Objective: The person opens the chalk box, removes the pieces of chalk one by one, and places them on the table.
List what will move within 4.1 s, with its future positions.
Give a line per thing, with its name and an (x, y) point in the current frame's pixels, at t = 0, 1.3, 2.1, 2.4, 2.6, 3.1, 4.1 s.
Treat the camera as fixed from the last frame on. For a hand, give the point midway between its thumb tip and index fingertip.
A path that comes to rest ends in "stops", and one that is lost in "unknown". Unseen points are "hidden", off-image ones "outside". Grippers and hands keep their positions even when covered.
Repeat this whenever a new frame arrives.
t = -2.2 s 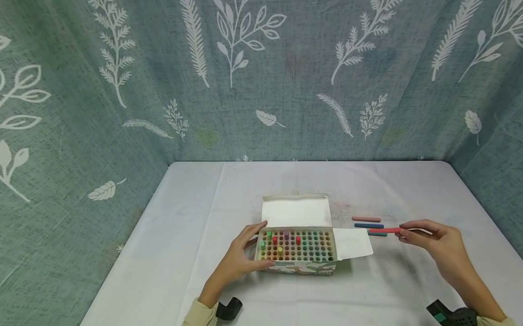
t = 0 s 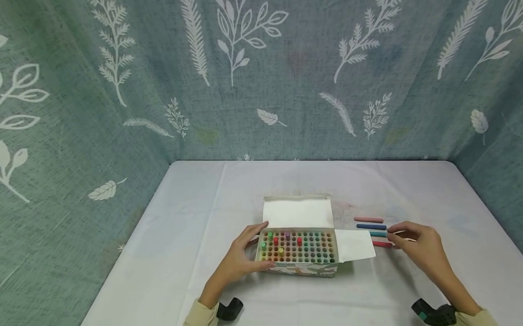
red chalk stick: (299, 241) (299, 241) (298, 241) (298, 241) (299, 241) (299, 238) (309, 233)
right hand: (377, 232) (317, 234) (284, 243) (284, 243) (284, 244) (285, 241) (304, 229)

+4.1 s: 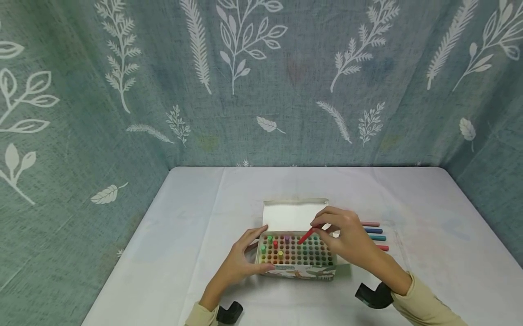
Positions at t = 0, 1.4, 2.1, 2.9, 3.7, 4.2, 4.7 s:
red chalk stick: (308, 235) (369, 228) (385, 234) (385, 244) (381, 249) (380, 253) (381, 255)
right hand: (303, 230) (375, 225) (392, 228) (391, 240) (379, 246) (376, 250) (377, 255)

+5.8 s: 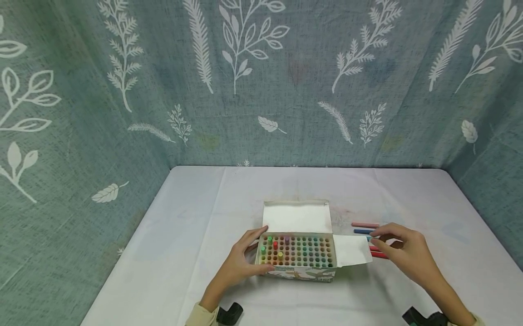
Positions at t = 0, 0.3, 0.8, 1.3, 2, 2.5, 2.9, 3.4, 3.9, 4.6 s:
purple chalk stick: (287, 240) (287, 240) (287, 240) (287, 240) hidden hidden (286, 235) (298, 229) (320, 219) (343, 217)
right hand: (360, 237) (341, 234) (315, 236) (288, 239) (269, 241) (275, 239) (273, 236) (287, 225) (314, 215) (342, 213)

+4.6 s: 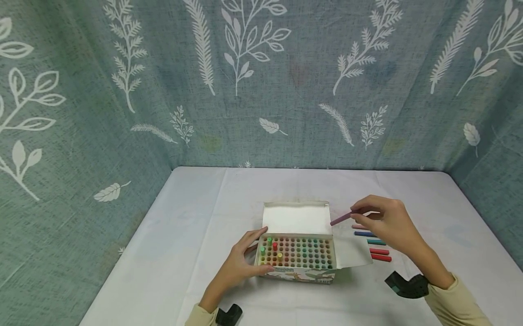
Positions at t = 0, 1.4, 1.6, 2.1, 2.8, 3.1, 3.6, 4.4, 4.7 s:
purple chalk stick: (342, 218) (382, 217) (388, 217) (394, 222) (401, 229) stops
right hand: (341, 215) (387, 213) (391, 214) (398, 219) (403, 225) (404, 226) (404, 224) (384, 215) (373, 215)

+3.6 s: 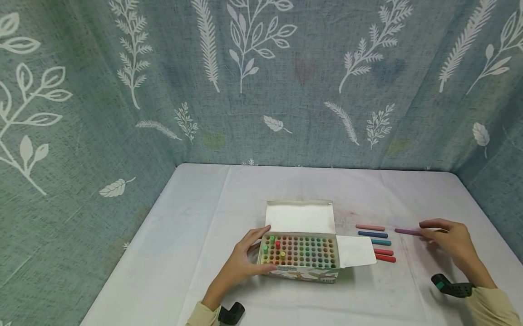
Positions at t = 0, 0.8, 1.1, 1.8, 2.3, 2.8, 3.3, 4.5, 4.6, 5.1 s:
right hand: (410, 225) (389, 216) (378, 215) (360, 218) (345, 222) (329, 227) (310, 234) (267, 254) stops

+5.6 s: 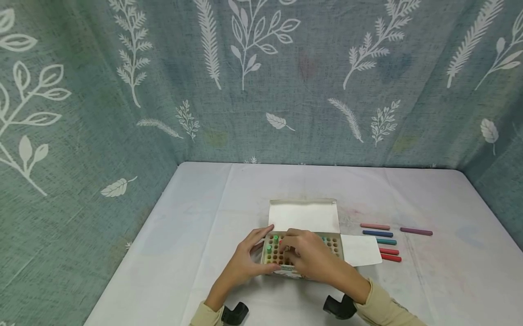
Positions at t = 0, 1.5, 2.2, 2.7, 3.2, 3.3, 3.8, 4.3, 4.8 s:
yellow chalk stick: hidden (331, 233) (358, 224) (381, 223) (400, 226) (401, 226) (410, 226) (417, 229) (420, 235)
right hand: (272, 252) (331, 228) (362, 220) (387, 219) (403, 221) (405, 221) (416, 219) (423, 222) (424, 230)

